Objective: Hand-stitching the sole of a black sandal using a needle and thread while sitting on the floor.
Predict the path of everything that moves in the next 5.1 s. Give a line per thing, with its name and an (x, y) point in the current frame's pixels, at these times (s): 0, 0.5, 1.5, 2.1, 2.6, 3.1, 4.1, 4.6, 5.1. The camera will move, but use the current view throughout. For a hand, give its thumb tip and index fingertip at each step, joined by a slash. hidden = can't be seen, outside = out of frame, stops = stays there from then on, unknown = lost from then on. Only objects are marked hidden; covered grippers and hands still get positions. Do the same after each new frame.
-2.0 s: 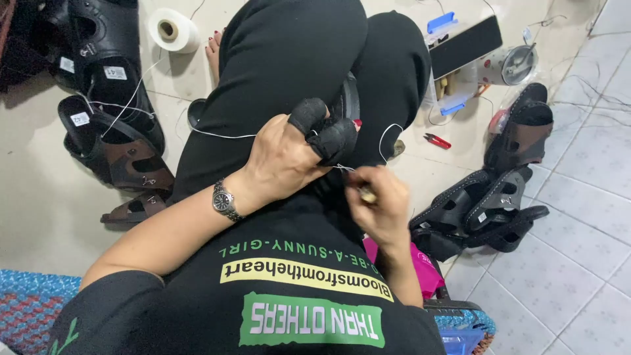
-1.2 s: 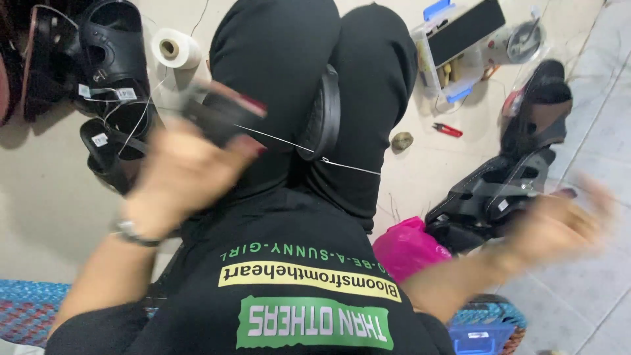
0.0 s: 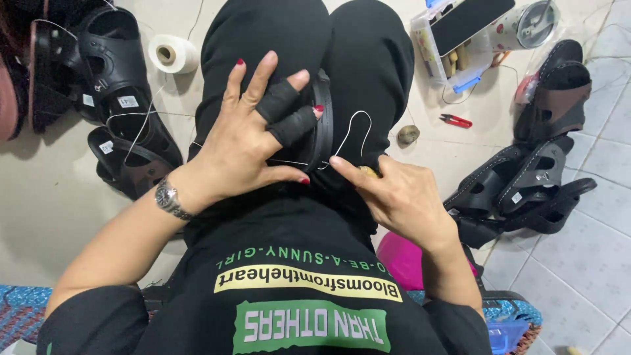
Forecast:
black sandal with grey straps: (320, 120) (329, 122) (317, 122) (321, 125) (308, 133) (308, 133) (308, 133) (316, 135) (315, 135)
wooden-handled stitching awl: (366, 173) (337, 160) (372, 212) (370, 214) (375, 209) (380, 194) (389, 163) (358, 183) (341, 181)
white stitching thread: (325, 165) (325, 165) (305, 167) (317, 187) (315, 181) (293, 181) (318, 182) stops
left hand: (303, 179)/(316, 112) (301, 171)/(318, 114) (301, 184)/(285, 141) (314, 183)/(295, 178) (267, 173)/(253, 134) (122, 105)/(107, 102) (223, 231)/(197, 235) (302, 197)/(311, 129) (298, 190)/(310, 135)
right hand: (361, 185)/(336, 158) (342, 177)/(324, 155) (361, 223)/(356, 183) (352, 204)/(353, 199) (361, 187)/(357, 194) (612, 215)/(597, 223) (364, 155)/(372, 148) (356, 195)/(330, 170) (346, 194)/(320, 170)

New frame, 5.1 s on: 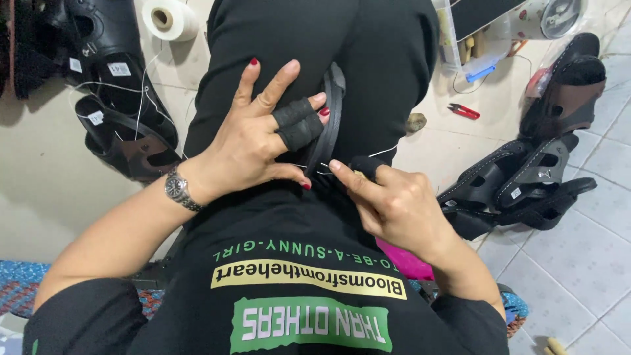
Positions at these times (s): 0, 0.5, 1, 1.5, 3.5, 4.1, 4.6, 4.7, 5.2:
wooden-handled stitching awl: (356, 175) (349, 177) (337, 171) (335, 169) (369, 194) (409, 156) (366, 181) (366, 180) (347, 175)
white stitching thread: (324, 171) (314, 169) (286, 163) (300, 156) (319, 174) (318, 168) (325, 174) stops
left hand: (306, 179)/(325, 121) (274, 196)/(288, 184) (292, 179)/(289, 156) (306, 178)/(291, 159) (277, 199)/(287, 195) (229, 210)/(212, 209) (305, 194)/(320, 123) (306, 188)/(321, 122) (306, 187)/(326, 129)
right hand: (360, 188)/(334, 161) (349, 179)/(347, 165) (339, 178)/(329, 161) (339, 174)/(328, 156) (349, 198)/(343, 181) (381, 156)/(386, 142) (361, 193)/(334, 166) (361, 193)/(334, 165) (350, 187)/(328, 163)

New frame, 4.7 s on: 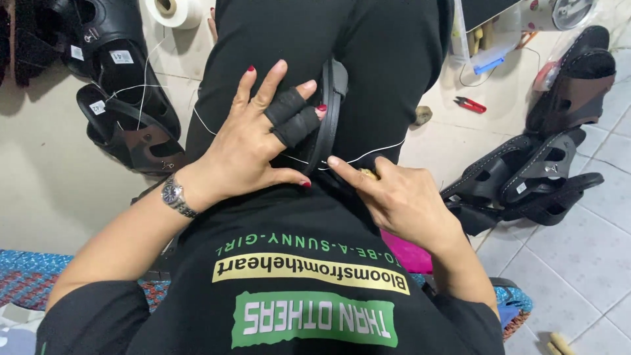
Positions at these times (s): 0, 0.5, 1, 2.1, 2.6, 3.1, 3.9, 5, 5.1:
black sandal with grey straps: (328, 114) (331, 115) (325, 110) (323, 103) stops
wooden-handled stitching awl: (365, 174) (345, 167) (341, 163) (368, 177) (353, 187) (406, 178) (387, 163) (361, 158) (361, 157)
white stitching thread: (326, 168) (326, 168) (311, 157) (320, 161) (319, 173) (317, 161) (314, 172) (315, 157) (315, 157)
left hand: (304, 181)/(320, 114) (305, 181)/(324, 121) (287, 176)/(297, 163) (309, 176)/(288, 140) (317, 180)/(303, 139) (254, 145)/(247, 109) (293, 176)/(282, 145) (71, 98)/(46, 94) (133, 93)/(107, 92)
right hand: (360, 186)/(333, 158) (349, 181)/(327, 155) (341, 167)/(338, 155) (338, 203)/(341, 189) (328, 179)/(337, 159) (401, 152)/(400, 151) (376, 168)/(370, 171) (356, 165)/(326, 144) (354, 167)/(329, 140)

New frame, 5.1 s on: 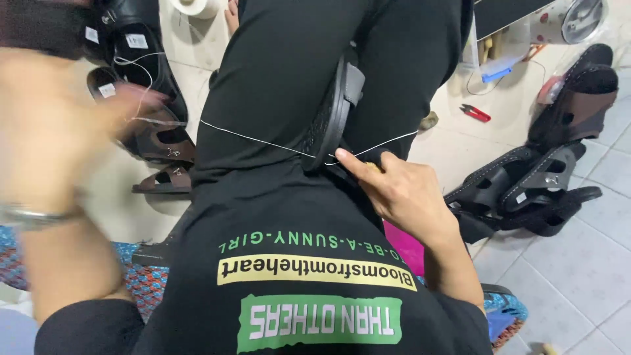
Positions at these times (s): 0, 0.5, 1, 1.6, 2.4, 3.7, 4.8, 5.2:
wooden-handled stitching awl: (371, 168) (354, 167) (345, 168) (362, 174) (334, 168) (377, 199) (620, 250) (387, 197)
white stitching thread: (327, 162) (327, 162) (327, 162) (327, 162) (327, 162) (333, 165) (329, 162) (336, 176)
left hand: (145, 90)/(118, 86) (316, 180)/(334, 118) (335, 197)/(330, 121) (313, 182)/(328, 114) (312, 185)/(327, 118) (308, 187)/(293, 126) (140, 100)/(123, 99) (292, 189)/(304, 183)
right hand: (363, 177)/(341, 149) (355, 183)/(337, 157) (344, 175)/(343, 152) (363, 187)/(343, 158) (337, 176)/(333, 158) (352, 196)/(355, 182) outside (359, 204)/(358, 193)

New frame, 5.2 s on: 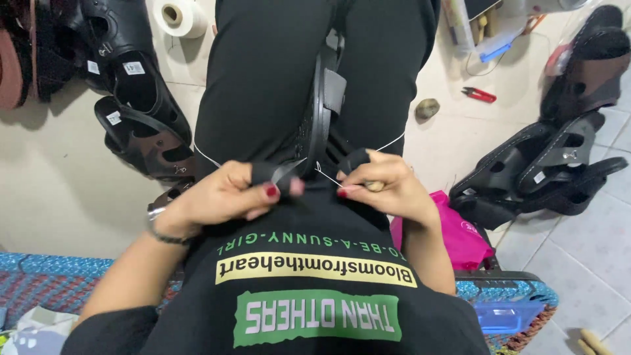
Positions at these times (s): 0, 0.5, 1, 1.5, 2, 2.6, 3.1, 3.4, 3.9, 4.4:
black sandal with grey straps: (322, 106) (322, 106) (322, 106) (320, 106) (319, 102) (308, 97) (317, 94) stops
wooden-handled stitching awl: (371, 184) (371, 138) (361, 163) (339, 158) (335, 156) (389, 195) (353, 175) (350, 195) (576, 167) (364, 171)
white stitching thread: (318, 170) (311, 164) (322, 160) (322, 160) (314, 155) (314, 154) (316, 162) (319, 168) (340, 156) (311, 161)
left hand: (271, 186)/(284, 179) (263, 213)/(224, 223) (293, 185)/(296, 94) (301, 178)/(312, 106) (277, 172)/(289, 165) (303, 167)/(282, 119) (315, 174)/(294, 146) (319, 182)/(299, 148) (282, 152)/(269, 123) (283, 179)/(267, 171)
right hand: (344, 195)/(341, 184) (350, 130)/(356, 136) (356, 174)/(330, 147) (345, 173)/(319, 150) (335, 164)/(331, 151) (386, 203)/(359, 165) (324, 186)/(325, 181) (359, 198)/(342, 190) (556, 146)/(556, 149) (349, 178)/(350, 149)

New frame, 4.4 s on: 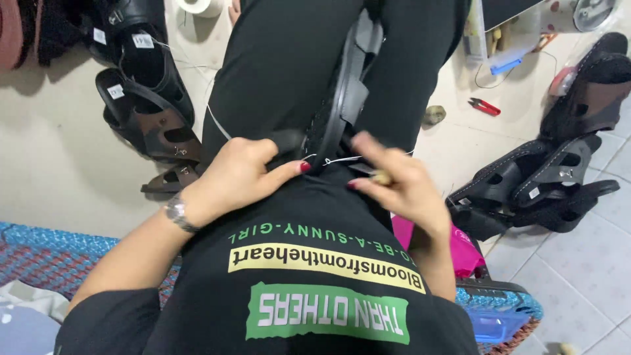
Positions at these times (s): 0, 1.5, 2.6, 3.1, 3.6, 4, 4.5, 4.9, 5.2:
wooden-handled stitching awl: (378, 177) (358, 165) (412, 211) (392, 190) (609, 201) (370, 174) (390, 129) (376, 163) (370, 161)
white stitching thread: (326, 162) (330, 162) (333, 158) (344, 166) (319, 159) (328, 160) stops
left hand: (299, 176)/(283, 167) (311, 179)/(336, 110) (328, 173)/(313, 121) (337, 179)/(323, 141) (206, 101)/(178, 99) (287, 177)/(282, 163) (285, 195)/(248, 198) (264, 147)/(247, 83) (312, 177)/(325, 102)
right hand: (361, 182)/(366, 154) (361, 180)/(338, 152) (402, 218)/(385, 175) (378, 196)/(385, 193) (567, 165)/(562, 152) (357, 180)/(361, 148) (369, 123)/(373, 133) (373, 174)/(354, 143) (364, 172)/(341, 143)

